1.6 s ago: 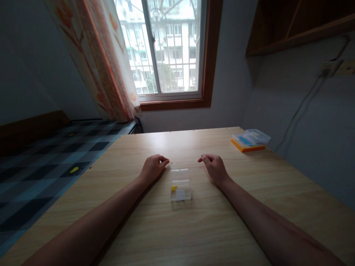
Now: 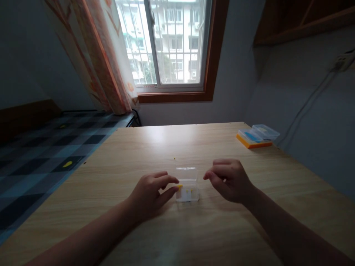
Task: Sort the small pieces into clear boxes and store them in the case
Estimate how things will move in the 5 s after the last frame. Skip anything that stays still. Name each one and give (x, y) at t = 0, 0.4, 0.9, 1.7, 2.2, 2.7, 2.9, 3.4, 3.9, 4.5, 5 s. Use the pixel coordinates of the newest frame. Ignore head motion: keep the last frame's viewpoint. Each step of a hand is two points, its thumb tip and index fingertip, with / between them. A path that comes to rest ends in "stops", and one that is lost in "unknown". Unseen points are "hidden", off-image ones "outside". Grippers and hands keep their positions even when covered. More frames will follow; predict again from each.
left hand: (176, 187)/(179, 186) (179, 198)/(181, 180) (180, 198)/(182, 181) (181, 200)/(183, 182) stops
right hand: (209, 174)/(207, 183) (197, 197)/(187, 198) (192, 195)/(191, 200) (190, 194)/(189, 199) (189, 193)/(185, 196) (195, 190)/(193, 194) (203, 193)/(200, 198) (197, 193)/(195, 198) (191, 190)/(191, 198) (192, 193)/(187, 198) (191, 193)/(186, 197)

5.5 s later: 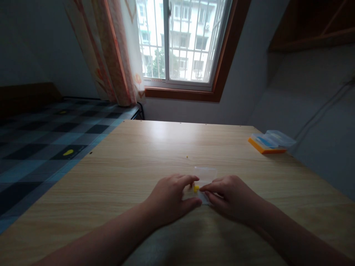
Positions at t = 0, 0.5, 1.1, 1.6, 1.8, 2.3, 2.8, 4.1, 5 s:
left hand: (198, 202)/(198, 182) (198, 202)/(198, 181) (198, 202)/(199, 182) (197, 204)/(199, 184) (197, 203)/(196, 185) (197, 203)/(190, 190) stops
right hand: (208, 195)/(202, 200) (206, 197)/(201, 200) (209, 195)/(201, 198) (220, 157)/(215, 154) (204, 157)/(202, 156) (187, 157)/(187, 156) (223, 178)/(224, 181) (207, 197)/(200, 201) (206, 195)/(199, 199)

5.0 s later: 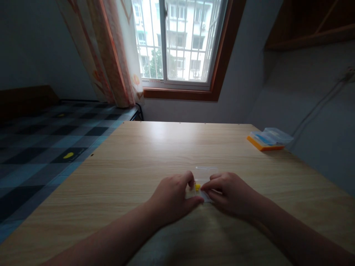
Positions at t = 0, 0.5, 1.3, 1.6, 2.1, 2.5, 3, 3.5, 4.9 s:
right hand: (208, 193)/(201, 197) (209, 193)/(201, 197) (209, 200)/(207, 204) (208, 200)/(208, 204) (213, 194)/(204, 196) (210, 193)/(204, 197) (211, 194)/(203, 196) (209, 197)/(204, 201) (208, 201)/(207, 204)

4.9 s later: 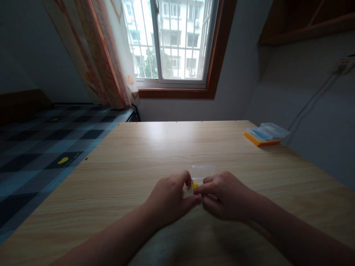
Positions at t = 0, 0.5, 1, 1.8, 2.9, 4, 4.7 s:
small clear plastic box: (201, 186) (201, 186) (203, 187) (202, 188) (213, 162) (257, 128) (267, 128)
left hand: (196, 199)/(190, 189) (196, 198)/(190, 190) (195, 199)/(189, 188) (197, 199)/(196, 178) (181, 164)/(182, 156) stops
right hand: (205, 200)/(205, 203) (205, 199)/(204, 203) (221, 165)/(210, 159) (208, 194)/(202, 187) (218, 171)/(213, 157) (256, 128)/(262, 124) (269, 133)/(269, 127)

